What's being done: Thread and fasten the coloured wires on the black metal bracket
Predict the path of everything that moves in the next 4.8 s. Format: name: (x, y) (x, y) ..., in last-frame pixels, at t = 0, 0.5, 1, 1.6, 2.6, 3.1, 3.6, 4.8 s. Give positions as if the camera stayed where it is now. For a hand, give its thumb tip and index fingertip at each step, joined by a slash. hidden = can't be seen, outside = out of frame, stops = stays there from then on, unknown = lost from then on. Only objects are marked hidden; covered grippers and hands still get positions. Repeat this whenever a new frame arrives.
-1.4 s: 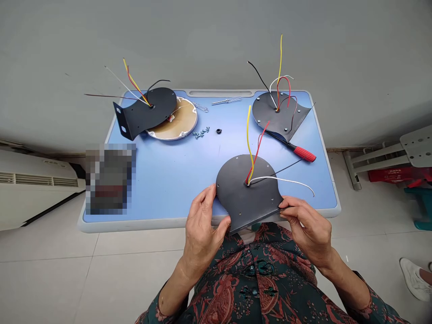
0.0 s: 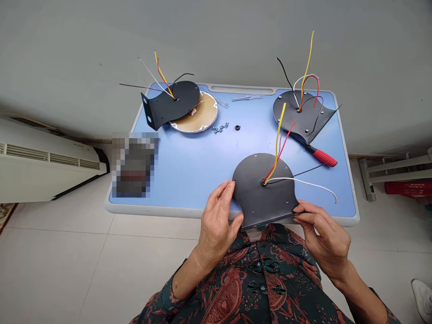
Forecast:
left hand: (238, 207)/(237, 182) (237, 207)/(237, 182) (240, 207)/(240, 183) (238, 208)/(240, 183) (237, 208)/(247, 188) (239, 207)/(244, 190) (239, 208)/(246, 189) (238, 213)/(242, 191)
right hand: (301, 216)/(295, 220) (301, 218)/(293, 222) (304, 216)/(296, 220) (303, 217)/(295, 221) (288, 201)/(287, 205) (282, 202)/(289, 204) (279, 203)/(291, 204) (311, 196)/(311, 198)

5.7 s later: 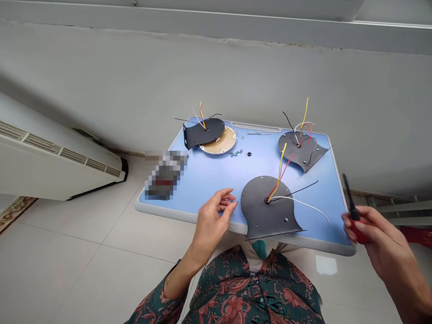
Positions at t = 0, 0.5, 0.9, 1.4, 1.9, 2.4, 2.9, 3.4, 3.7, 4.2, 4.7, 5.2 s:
red and black screwdriver: (354, 216) (312, 254) (315, 249) (318, 242) (292, 225) (293, 223) (291, 225) (288, 222) (287, 225) (289, 224) (311, 191) (265, 164)
left hand: (234, 201)/(233, 191) (242, 186)/(247, 175) (255, 180)/(260, 182) (254, 181)/(258, 183) (256, 180)/(259, 182) (256, 180)/(258, 181) (255, 180)/(260, 180) (257, 178)/(263, 178) (260, 178)/(267, 178) (261, 178)/(267, 180) (245, 182)/(249, 184) (243, 185)/(246, 185)
right hand: (355, 219)/(351, 218) (304, 235)/(292, 219) (300, 235)/(284, 225) (306, 227)/(295, 216) (304, 219)/(285, 223) (307, 222)/(287, 222) (305, 221)/(286, 222) (293, 221)/(284, 224) (289, 223)/(282, 225) (284, 223)/(282, 227) (304, 195)/(303, 199) (268, 168)/(265, 169)

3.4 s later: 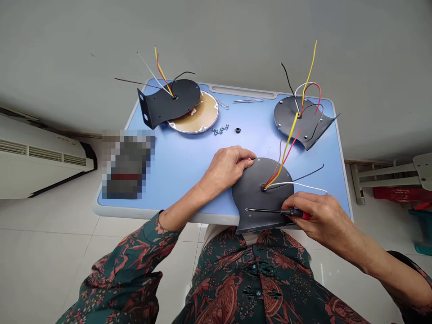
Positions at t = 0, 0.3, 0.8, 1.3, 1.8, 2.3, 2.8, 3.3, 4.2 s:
black metal bracket with coloured wires: (263, 193) (264, 193) (264, 193) (256, 198) (257, 198) (257, 198) (258, 198) (258, 196) (259, 192)
red and black screwdriver: (289, 212) (288, 215) (291, 215) (314, 173) (259, 142) (314, 204) (314, 189) (303, 192) (299, 190)
left hand: (250, 161)/(258, 159) (254, 160)/(262, 159) (255, 160)/(262, 161) (235, 168)/(240, 168) (233, 171)/(237, 170) (233, 175)/(235, 175) (228, 184)/(230, 183) (253, 226)/(216, 185) (241, 214)/(219, 188)
right hand: (294, 209)/(284, 213) (290, 211)/(281, 214) (284, 213)/(282, 217) (306, 178)/(304, 181) (262, 148)/(259, 148) (299, 201)/(290, 195) (299, 188)/(294, 181) (290, 192)/(294, 174) (292, 193)/(293, 178)

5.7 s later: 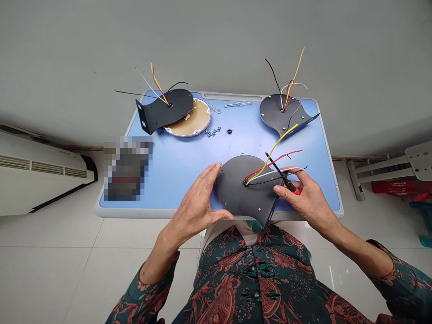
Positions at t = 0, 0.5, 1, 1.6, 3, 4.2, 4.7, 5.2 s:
red and black screwdriver: (287, 181) (287, 184) (287, 185) (288, 185) (298, 184) (289, 192) (287, 193) (291, 187)
left hand: (235, 220)/(221, 164) (236, 216)/(225, 164) (254, 223)/(256, 206) (249, 217)/(257, 206) (247, 214)/(257, 208) (234, 214)/(241, 210) (233, 212)/(244, 206) (233, 215)/(239, 211)
right hand: (274, 186)/(279, 173) (274, 189)/(280, 175) (273, 189)/(280, 174) (274, 189)/(280, 172) (282, 185)/(284, 167) (276, 197)/(271, 185) (276, 198)/(270, 186) (276, 194)/(272, 183)

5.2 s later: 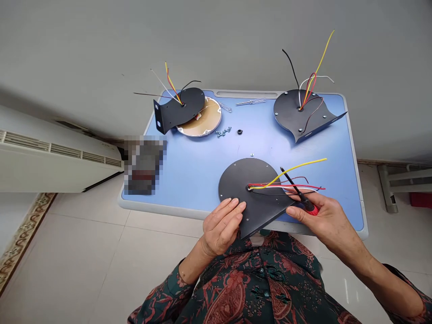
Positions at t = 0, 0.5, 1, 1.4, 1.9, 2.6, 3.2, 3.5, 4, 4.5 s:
red and black screwdriver: (304, 199) (304, 197) (302, 198) (312, 200) (353, 213) (259, 140) (324, 126) (311, 315) (249, 288) (204, 268)
small silver screw: (252, 155) (252, 155) (252, 155) (252, 155) (252, 155) (252, 155) (259, 230) outside outside (171, 315)
left hand: (238, 221)/(243, 219) (240, 220)/(245, 221) (241, 219)/(248, 217) (240, 219)/(254, 213) (238, 215)/(258, 208) (242, 222)/(258, 208) (230, 232)/(244, 217) (233, 312)/(238, 299) outside/(203, 323) (172, 309)/(159, 316)
right hand: (285, 206)/(282, 191) (285, 204)/(282, 187) (286, 205)/(280, 189) (295, 205)/(287, 193) (329, 217)/(318, 213) (260, 148)/(255, 148) (291, 146)/(295, 151) outside unknown

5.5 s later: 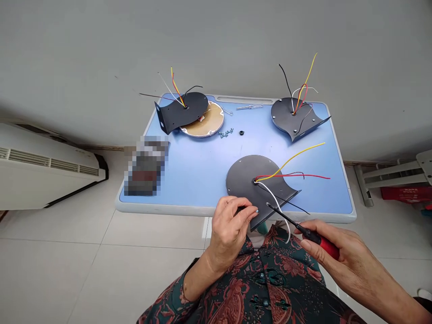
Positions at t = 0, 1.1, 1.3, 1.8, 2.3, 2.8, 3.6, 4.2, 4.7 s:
red and black screwdriver: (309, 234) (292, 227) (285, 222) (284, 219) (284, 216) (277, 214) (272, 213) (265, 214) hidden
left hand: (252, 208)/(258, 209) (253, 213)/(258, 208) (252, 212)/(257, 209) (249, 215)/(251, 205) (249, 221)/(254, 214) (246, 219)/(254, 213) (244, 215)/(256, 211) (245, 215)/(255, 213) (255, 211)/(256, 215)
right hand: (300, 238)/(294, 232) (303, 230)/(289, 228) (309, 231)/(290, 225) unknown

